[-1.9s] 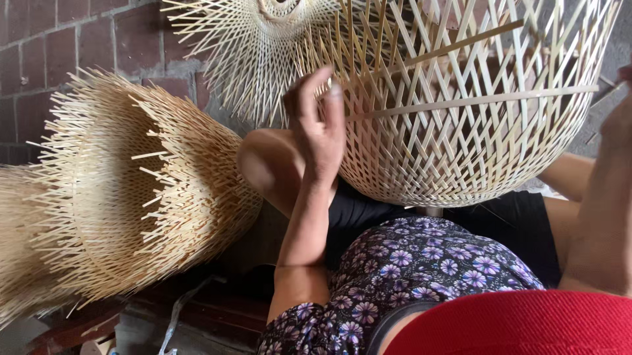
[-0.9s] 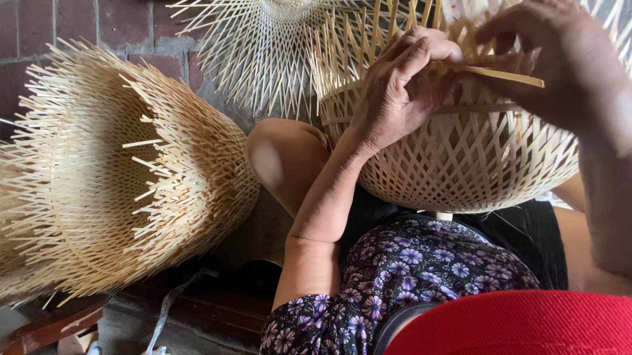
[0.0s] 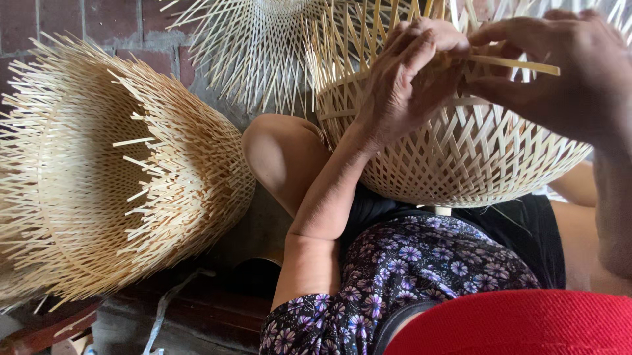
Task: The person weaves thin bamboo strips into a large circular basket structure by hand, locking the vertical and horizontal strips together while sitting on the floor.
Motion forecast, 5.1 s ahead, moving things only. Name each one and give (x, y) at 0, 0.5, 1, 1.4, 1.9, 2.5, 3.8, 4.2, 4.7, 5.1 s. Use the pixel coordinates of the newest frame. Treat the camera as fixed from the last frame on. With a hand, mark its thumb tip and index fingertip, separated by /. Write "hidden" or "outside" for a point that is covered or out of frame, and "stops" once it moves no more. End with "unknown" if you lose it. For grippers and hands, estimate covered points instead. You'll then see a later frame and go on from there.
round woven bamboo basket: (456, 108) (456, 112) (463, 110) (479, 109) (490, 109) (492, 113) (489, 111) (491, 110) (494, 110) (501, 111)
left hand: (463, 75)/(459, 46) (459, 77)/(460, 47) (485, 65)/outside (477, 65)/(477, 46) (504, 63)/(506, 11) (494, 78)/(490, 66) (484, 73)/(489, 38) (499, 79)/(507, 57) (512, 75)/(525, 39) (525, 64)/(541, 10)
right hand: (478, 79)/(486, 42) (474, 82)/(498, 58) (500, 72)/(504, 60) (504, 63)/(504, 42) (541, 82)/(571, 35) (508, 65)/(529, 14) (566, 79)/(569, 49) (491, 68)/(506, 32) (527, 53)/(530, 32) (586, 85)/(624, 41)

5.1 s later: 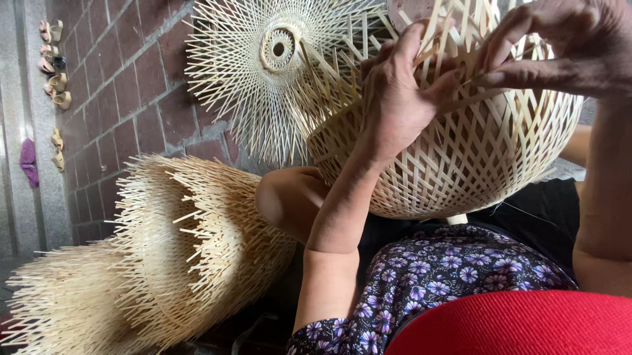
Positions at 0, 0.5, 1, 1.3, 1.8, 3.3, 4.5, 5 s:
round woven bamboo basket: (444, 116) (449, 121) (452, 118) (457, 119) (456, 121) (454, 120) (462, 114) (455, 114)
left hand: (455, 71)/(441, 31) (454, 92)/(448, 75) (453, 79)/(448, 59) (451, 93)/(446, 75) (466, 78)/(454, 54) (464, 78)/(461, 56) (463, 78)/(469, 33) (465, 84)/(465, 54)
right hand: (508, 72)/(504, 34) (457, 70)/(450, 45) (492, 61)/(480, 56) (466, 67)/(461, 53) (493, 58)/(488, 43) (487, 49)/(481, 31) (520, 38)/(513, 42) (521, 44)/(516, 41)

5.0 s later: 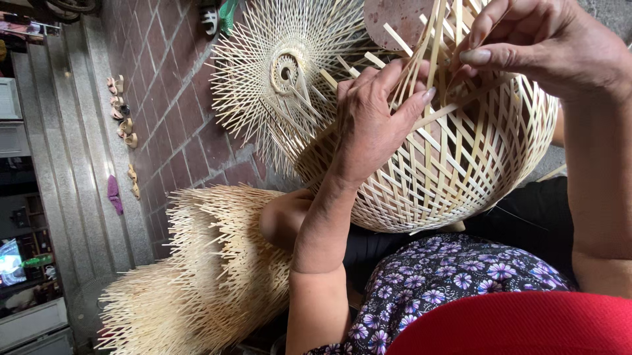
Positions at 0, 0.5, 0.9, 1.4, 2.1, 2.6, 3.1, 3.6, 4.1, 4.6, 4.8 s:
round woven bamboo basket: (428, 123) (418, 126) (414, 129) (401, 136) (402, 138) (383, 143) stops
left hand: (431, 95)/(425, 68) (419, 88)/(408, 63) (412, 85)/(402, 53) (409, 78)/(390, 51) (411, 83)/(388, 43) (361, 103)/(284, 82) (380, 123)/(316, 87) (360, 121)/(317, 88) (365, 107)/(316, 75) (359, 100)/(350, 106) (332, 109)/(332, 114)
right hand: (479, 51)/(475, 49) (486, 53)/(474, 46) (443, 92)/(440, 74) (440, 82)/(433, 78) (434, 86)/(436, 79) (415, 98)/(410, 70) (424, 59)/(426, 55) (423, 86)/(422, 74) (424, 86)/(428, 80) (424, 87)/(415, 76) (423, 86)/(416, 62)

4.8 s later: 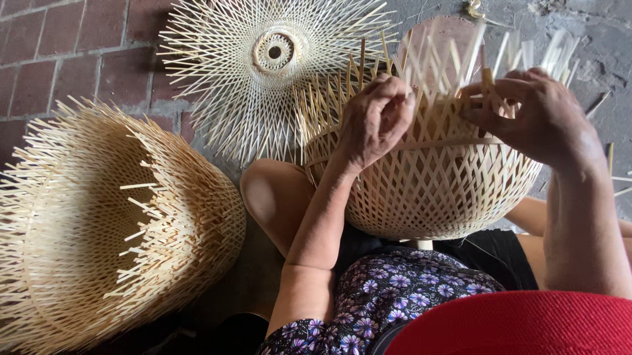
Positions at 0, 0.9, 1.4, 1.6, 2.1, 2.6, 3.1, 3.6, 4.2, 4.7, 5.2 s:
round woven bamboo basket: (425, 150) (416, 149) (408, 147) (411, 148) (414, 148) (416, 149) (417, 149) (419, 153) (423, 152) (420, 149) (419, 156)
left hand: (409, 97)/(404, 101) (413, 100)/(410, 96) (409, 98)/(407, 93) (411, 99)/(409, 92) (415, 101)/(411, 93) (414, 105)/(414, 95) (405, 104)/(406, 94) (403, 107)/(405, 98) (412, 109)/(408, 100) (411, 95)/(401, 79) (393, 118)/(383, 90)
right hand: (472, 116)/(474, 96) (464, 94)/(472, 90) (462, 98)/(456, 95) (436, 120)/(445, 98) (435, 102)/(456, 98) (440, 104)/(451, 82) (520, 56)/(495, 34) (494, 79)/(492, 75) (493, 84)/(492, 82) (489, 95)/(490, 93) (501, 96)/(505, 102)

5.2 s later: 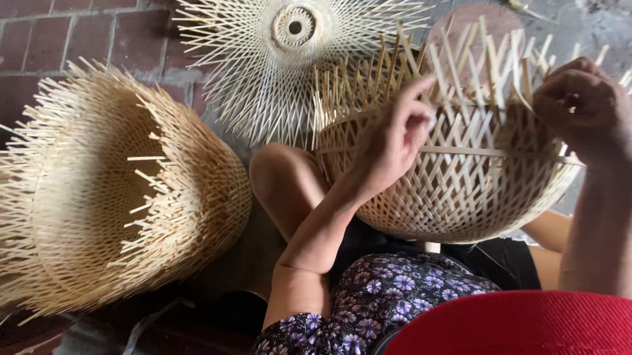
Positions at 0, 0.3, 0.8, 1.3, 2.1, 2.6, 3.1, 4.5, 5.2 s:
round woven bamboo basket: (446, 153) (448, 153) (449, 154) (436, 156) (443, 159) (440, 156) (442, 156) (457, 159) (457, 161)
left hand: (430, 110)/(426, 78) (406, 99)/(404, 88) (418, 98)/(411, 83) (428, 84)/(419, 50) (440, 97)/(424, 53) (450, 91)/(439, 76) (443, 93)/(438, 90) (479, 98)/(466, 55) (473, 86)/(463, 32)
right hand: (541, 99)/(544, 105) (545, 105)/(553, 114) (544, 101)/(548, 123) (535, 104)/(535, 96) (529, 106)/(529, 107) (533, 107)/(535, 103) (539, 107)/(544, 114) (518, 112)/(530, 118) (506, 116)/(517, 116)

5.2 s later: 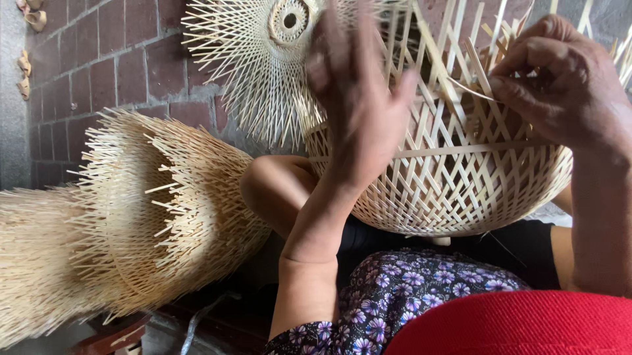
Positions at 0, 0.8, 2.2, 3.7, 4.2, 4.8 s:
round woven bamboo basket: (441, 143) (438, 138) (430, 155) (425, 152) (429, 154) (422, 152)
left hand: (419, 69)/(376, 20) (466, 239)/(441, 147) (438, 78)/(430, 16) (449, 71)/(434, 8) (459, 82)/(455, 61) (459, 150)/(438, 91)
right hand: (491, 82)/(507, 78) (483, 78)/(500, 76) (479, 86)/(482, 81) (484, 89)/(487, 80) (482, 87)/(487, 79) (484, 82)/(494, 69)

